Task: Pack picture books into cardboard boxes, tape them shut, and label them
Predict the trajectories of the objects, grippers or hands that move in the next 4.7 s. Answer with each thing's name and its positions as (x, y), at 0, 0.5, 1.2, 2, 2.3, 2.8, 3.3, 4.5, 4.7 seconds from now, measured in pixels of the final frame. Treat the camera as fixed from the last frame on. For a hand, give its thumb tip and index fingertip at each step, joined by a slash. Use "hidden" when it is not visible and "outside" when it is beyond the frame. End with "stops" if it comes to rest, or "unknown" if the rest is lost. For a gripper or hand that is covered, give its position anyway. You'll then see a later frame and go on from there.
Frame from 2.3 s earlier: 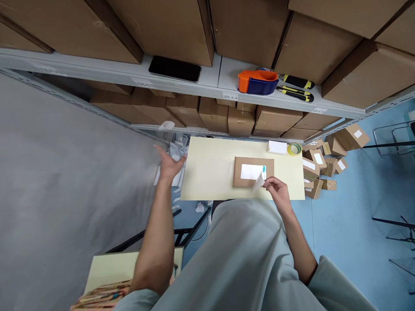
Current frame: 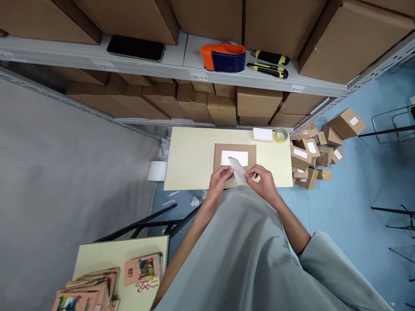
white shipping label: (237, 171) (247, 154) (248, 159) (240, 162) (238, 161) (235, 155) stops
left hand: (234, 169)/(232, 170) (229, 173)/(229, 173) (225, 167)/(225, 165) (235, 165)/(233, 167) (231, 163)/(229, 165) (227, 156)/(228, 159) (227, 156)/(229, 158) (233, 178)/(233, 165) (233, 170)/(234, 159)
right hand: (246, 173)/(247, 177) (253, 153)/(255, 155) (255, 158)/(256, 160) (247, 162)/(249, 164) (245, 160)/(247, 163) (243, 155)/(243, 157) (244, 155)/(242, 157) (242, 174)/(238, 166) (239, 168)/(235, 159)

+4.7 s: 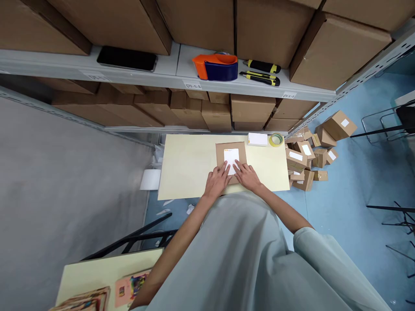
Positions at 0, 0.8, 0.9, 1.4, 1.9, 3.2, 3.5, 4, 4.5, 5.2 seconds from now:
small cardboard box: (231, 162) (231, 162) (231, 162) (231, 162) (231, 162) (230, 168) (228, 166) (243, 166) (217, 165) (214, 164)
left hand: (229, 176)/(230, 165) (223, 179)/(229, 168) (224, 180)/(229, 169) (230, 162)/(229, 158) (224, 177)/(228, 168) (214, 168)/(213, 165) (207, 163)/(210, 163) (224, 162)/(227, 169) (194, 162)/(194, 161) (214, 177)/(216, 164)
right hand: (235, 174)/(231, 166) (236, 177)/(232, 168) (236, 179)/(232, 170) (233, 160)/(230, 151) (233, 171)/(230, 162) (242, 161)/(244, 167) (240, 160)/(242, 167) (253, 161)/(258, 156) unknown

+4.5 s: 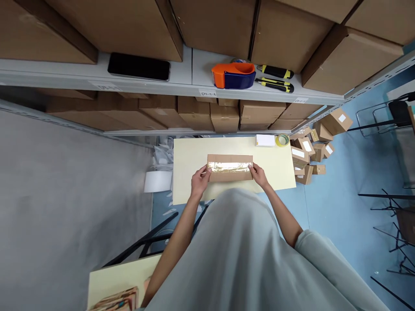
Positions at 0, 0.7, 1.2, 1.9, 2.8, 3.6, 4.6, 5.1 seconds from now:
left hand: (211, 168)/(208, 165) (231, 181)/(231, 167) (230, 181)/(229, 166) (208, 164)/(202, 157) (233, 180)/(232, 167) (216, 164)/(207, 154) (227, 177)/(227, 165) (224, 176)/(230, 165)

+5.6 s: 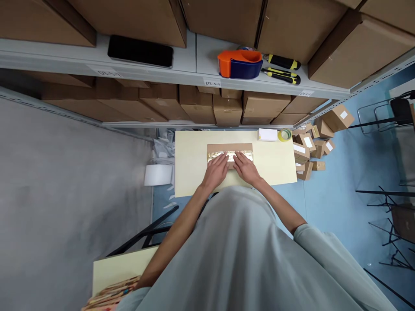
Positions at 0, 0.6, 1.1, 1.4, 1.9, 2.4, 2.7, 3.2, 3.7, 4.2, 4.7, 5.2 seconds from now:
small cardboard box: (230, 156) (235, 158) (246, 156) (240, 154) (234, 155) (233, 153) (233, 153) (237, 155) (253, 153) (233, 157) stops
left hand: (226, 164)/(229, 156) (205, 159)/(210, 161) (226, 160)/(230, 162) (222, 162)/(222, 156) (230, 169)/(223, 154) (236, 169)/(230, 152) (235, 166)/(231, 149) (213, 156)/(208, 147) (228, 153)/(230, 156) (213, 161)/(210, 157) (229, 173)/(226, 160) (221, 163)/(218, 152)
right hand: (235, 165)/(233, 155) (256, 157)/(253, 153) (255, 161)/(258, 151) (258, 160)/(257, 151) (246, 163)/(246, 149) (240, 164)/(239, 150) (238, 163)/(237, 150) (240, 165)/(238, 153) (258, 157)/(265, 145) (254, 158)/(255, 149) (238, 170)/(237, 158) (233, 168)/(233, 155)

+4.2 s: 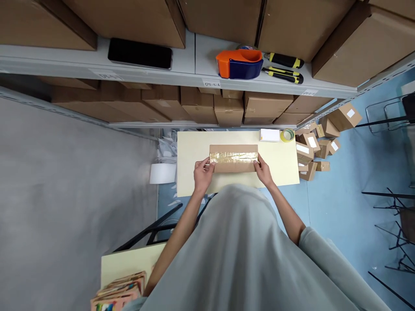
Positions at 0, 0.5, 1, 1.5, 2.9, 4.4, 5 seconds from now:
small cardboard box: (233, 158) (231, 157) (231, 157) (240, 157) (229, 156) (276, 169) (326, 155)
left hand: (213, 162)/(211, 158) (230, 175)/(227, 161) (222, 164)/(219, 153) (216, 157)/(221, 163) (228, 172)/(225, 156) unknown
right hand: (255, 159)/(256, 150) (239, 172)/(238, 159) (234, 169)/(234, 156) (257, 164)/(257, 153) (235, 169)/(234, 154) (295, 177)/(290, 170) (344, 164)/(335, 160)

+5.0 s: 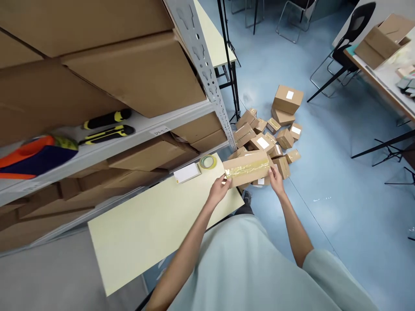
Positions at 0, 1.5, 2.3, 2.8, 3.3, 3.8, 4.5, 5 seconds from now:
left hand: (231, 179)/(229, 175) outside outside outside outside outside outside outside
right hand: (269, 169)/(267, 165) (141, 276)/(150, 265) outside outside outside outside outside outside

